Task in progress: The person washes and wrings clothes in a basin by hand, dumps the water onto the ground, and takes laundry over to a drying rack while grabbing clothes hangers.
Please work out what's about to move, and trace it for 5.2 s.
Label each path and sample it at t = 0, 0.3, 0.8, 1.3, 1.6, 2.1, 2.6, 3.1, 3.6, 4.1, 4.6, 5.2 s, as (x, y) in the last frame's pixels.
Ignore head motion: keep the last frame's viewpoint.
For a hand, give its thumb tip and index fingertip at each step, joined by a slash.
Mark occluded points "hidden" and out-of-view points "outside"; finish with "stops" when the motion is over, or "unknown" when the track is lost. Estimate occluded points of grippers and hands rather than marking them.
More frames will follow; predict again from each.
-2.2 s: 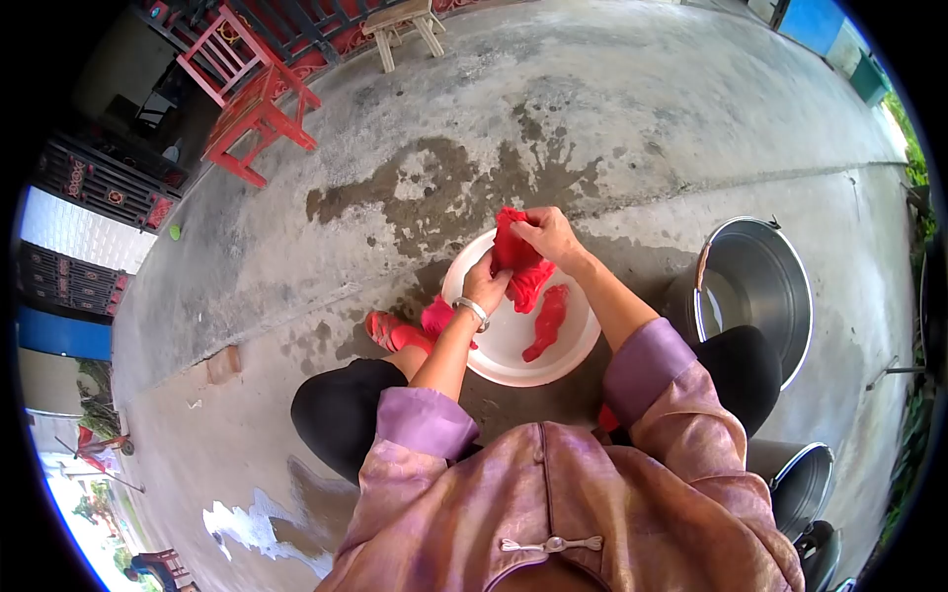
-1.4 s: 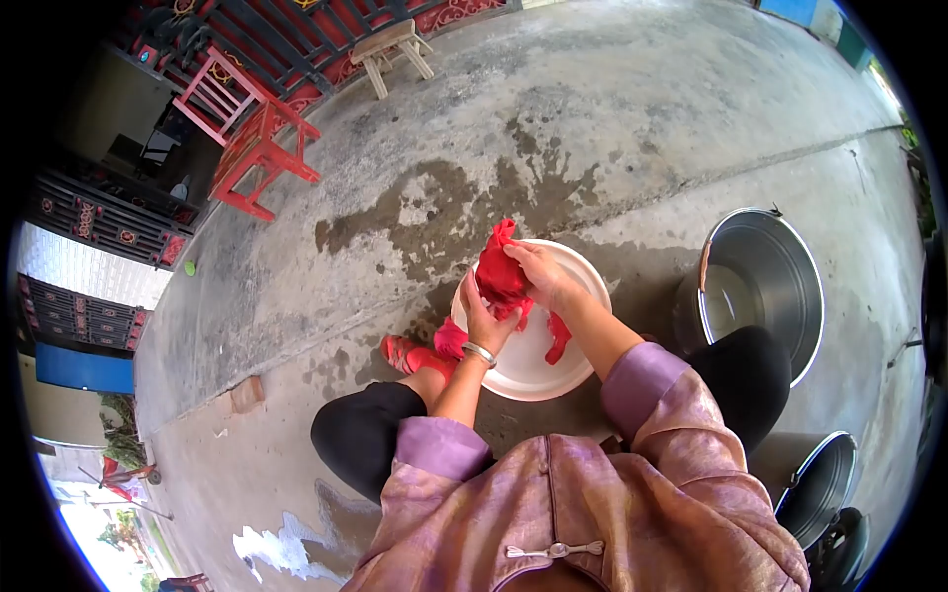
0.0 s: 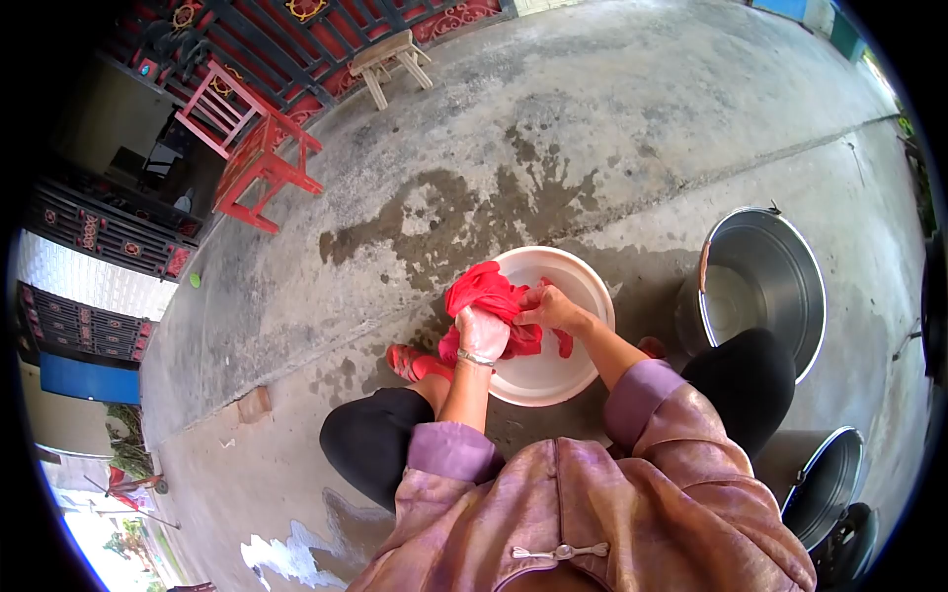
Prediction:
red cloth garment: (487, 297) (487, 298) (504, 305) (540, 313) (538, 300) (541, 303) (539, 297) (525, 305) (479, 259) (500, 275) (496, 290) (537, 291)
small red sock: (563, 340) (563, 340) (563, 340) (563, 340) (563, 340) (563, 340) (563, 340) (563, 340) (513, 350) (533, 369) (525, 371) (525, 371)
small red sock: hidden hidden hidden hidden hidden hidden hidden hidden (544, 304) (559, 360) (565, 350) (565, 350)
left hand: (455, 291)/(489, 272) (445, 294)/(481, 279) (465, 293)/(506, 278) (526, 316)/(529, 313) (496, 323)/(492, 317) (541, 330)/(539, 308) (550, 321)/(540, 309) (505, 294)/(514, 280) (469, 256)/(466, 239) (470, 263)/(480, 250) (472, 275)/(487, 263) (505, 310)/(485, 287)
right hand: (518, 319)/(514, 310) (522, 309)/(521, 302) (531, 311)/(538, 306) (569, 264)/(563, 271) (582, 234)/(575, 237) (529, 266)/(531, 264) (530, 267)/(530, 264) (536, 266)/(533, 258) (529, 338)/(534, 326) (540, 367)/(542, 358) (505, 280)/(501, 288) (540, 251)/(518, 275)

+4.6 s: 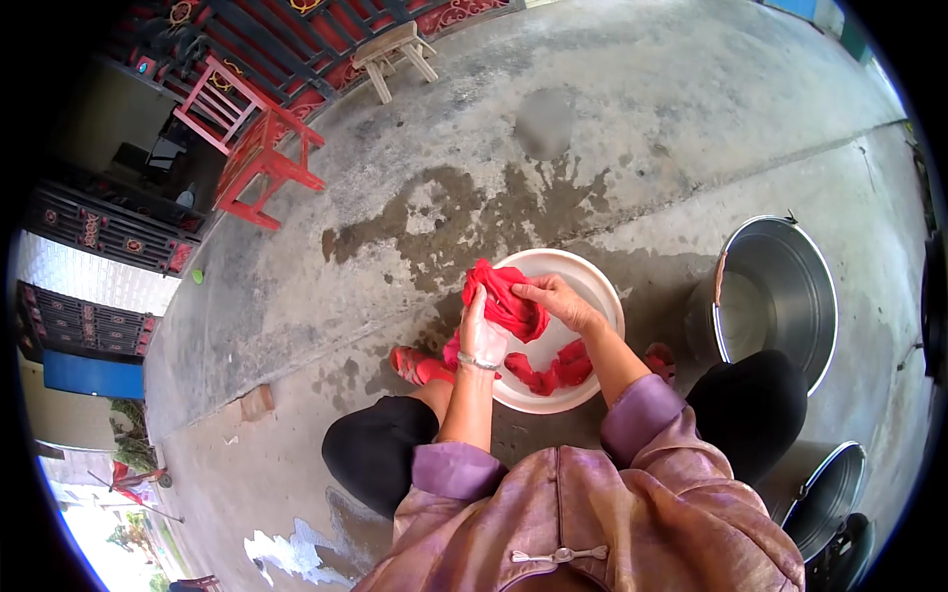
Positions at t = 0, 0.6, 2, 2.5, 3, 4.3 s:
red cloth garment: (504, 299) (547, 301) (514, 338) (532, 334) (546, 347) (559, 351)
left hand: (479, 284)/(494, 271) (512, 317)/(492, 292) (485, 311)/(496, 303) (505, 307)/(514, 307) (525, 323)/(519, 324) (530, 313)/(537, 312)
right hand: (514, 290)/(509, 297) (551, 260)/(527, 284) (531, 327)/(524, 326) (547, 309)/(546, 313) (546, 316)/(550, 308) (524, 309)/(535, 315)

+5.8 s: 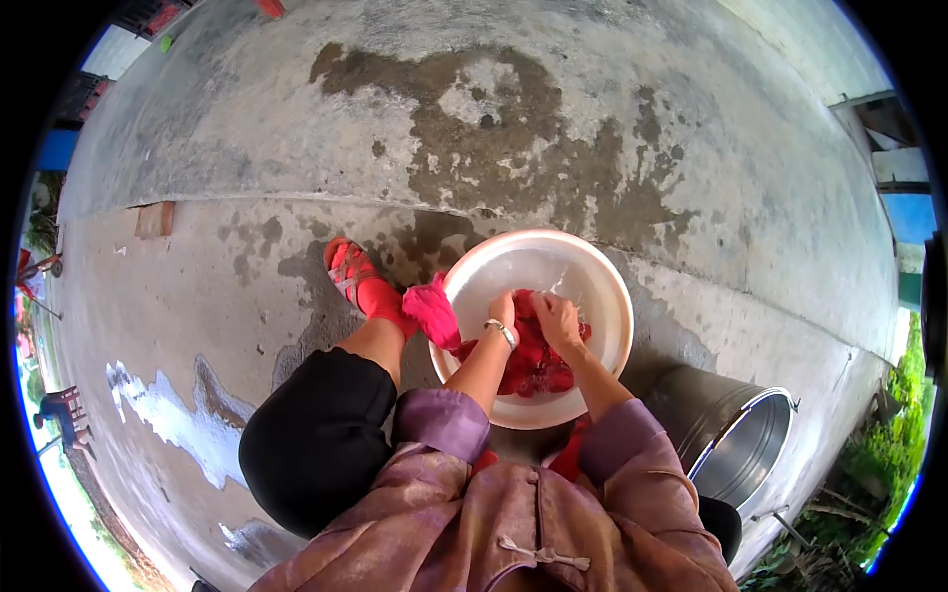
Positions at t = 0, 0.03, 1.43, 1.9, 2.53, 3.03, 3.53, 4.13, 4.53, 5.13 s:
red cloth garment: (529, 340) (528, 341) (535, 331) (551, 333) (550, 333) (569, 374) (572, 378) (557, 350) (547, 326) (531, 322)
left hand: (514, 290)/(521, 292) (513, 289)/(521, 293) (517, 282)/(524, 285) (518, 285)/(528, 291) (536, 281)/(539, 302) (580, 342)/(585, 343) (572, 331)/(584, 326) (526, 297)/(535, 290) (508, 282)/(510, 279) (508, 291)/(508, 283)
right hand: (534, 298)/(539, 307) (527, 300)/(533, 309) (552, 294)/(560, 290) (523, 300)/(530, 312) (573, 290)/(563, 309) (608, 343)/(599, 341) (603, 367)/(594, 357) (607, 340)/(592, 328) (581, 315)/(583, 296) (559, 305)/(562, 292)

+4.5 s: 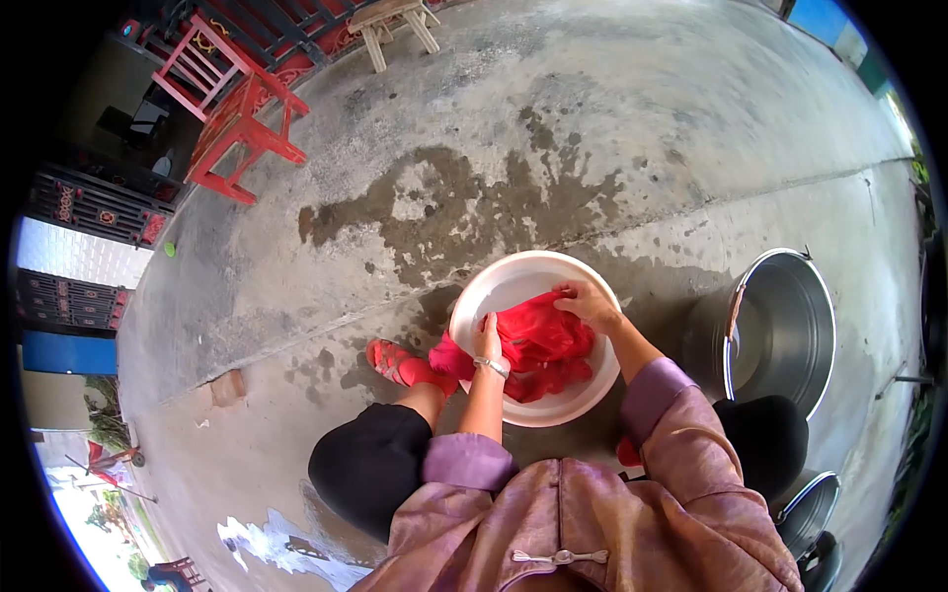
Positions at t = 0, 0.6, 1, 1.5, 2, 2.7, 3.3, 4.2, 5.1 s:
red cloth garment: (539, 329) (537, 335) (529, 338) (552, 347) (549, 345) (541, 325) (542, 344) (541, 329) (538, 327)
left hand: (490, 311)/(495, 309) (509, 322)/(509, 316) (512, 317)/(519, 316) (518, 314)/(533, 315) (514, 305)/(526, 310) (512, 325)/(513, 318) (514, 317)/(532, 311) (515, 316)/(526, 311) (504, 312)/(509, 307)
right hand: (557, 306)/(556, 292) (548, 310)/(547, 299) (525, 321)/(526, 324) (518, 317)/(531, 330) (526, 305)/(541, 316) (540, 285)/(540, 286) (515, 329)/(522, 329) (535, 297)/(544, 282) (546, 290)/(544, 292)

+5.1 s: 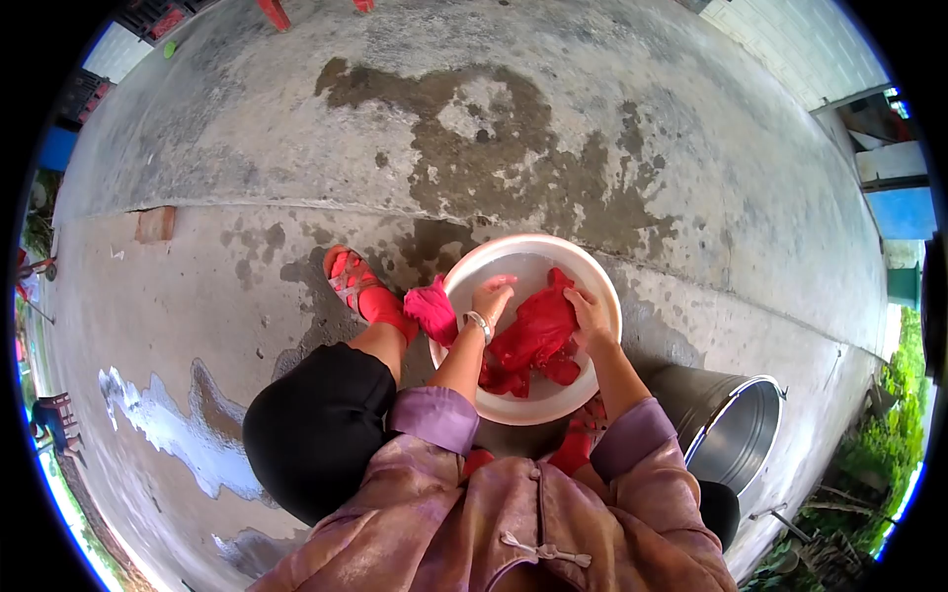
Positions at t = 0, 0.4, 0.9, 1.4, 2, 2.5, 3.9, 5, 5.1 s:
left hand: (512, 288)/(517, 285) (501, 290)/(494, 286) (504, 287)/(526, 289) (513, 296)/(528, 300) (507, 293)/(535, 302) (526, 293)/(536, 298) (508, 280)/(515, 285) (515, 297)/(507, 296) (523, 295)/(533, 302)
right hand: (567, 290)/(562, 290) (547, 299)/(560, 275) (520, 318)/(523, 305) (539, 286)/(543, 300) (527, 314)/(524, 304) (546, 291)/(545, 302) (549, 282)/(553, 284) (551, 301)/(546, 301) (537, 307)/(533, 305)

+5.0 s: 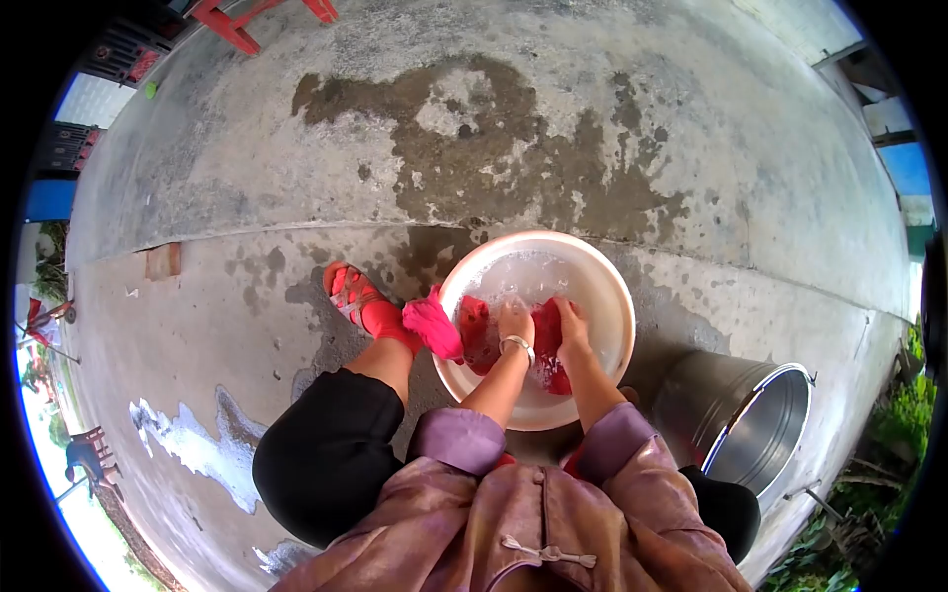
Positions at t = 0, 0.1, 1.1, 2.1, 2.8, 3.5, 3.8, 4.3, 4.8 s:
left hand: (521, 296)/(514, 295) (527, 295)/(539, 300) (542, 304)/(538, 304) (531, 295)/(527, 312) (528, 304)/(543, 306) (509, 287)/(530, 298) (542, 306)/(538, 321) (543, 300)/(539, 317) (539, 321)/(530, 321)
right hand: (557, 299)/(553, 298) (544, 306)/(540, 303) (572, 293)/(569, 281) (542, 307)/(541, 314) (534, 322)/(533, 302) (566, 289)/(564, 284) (556, 304)/(553, 303) (550, 301)/(548, 309) (567, 313)/(567, 307)

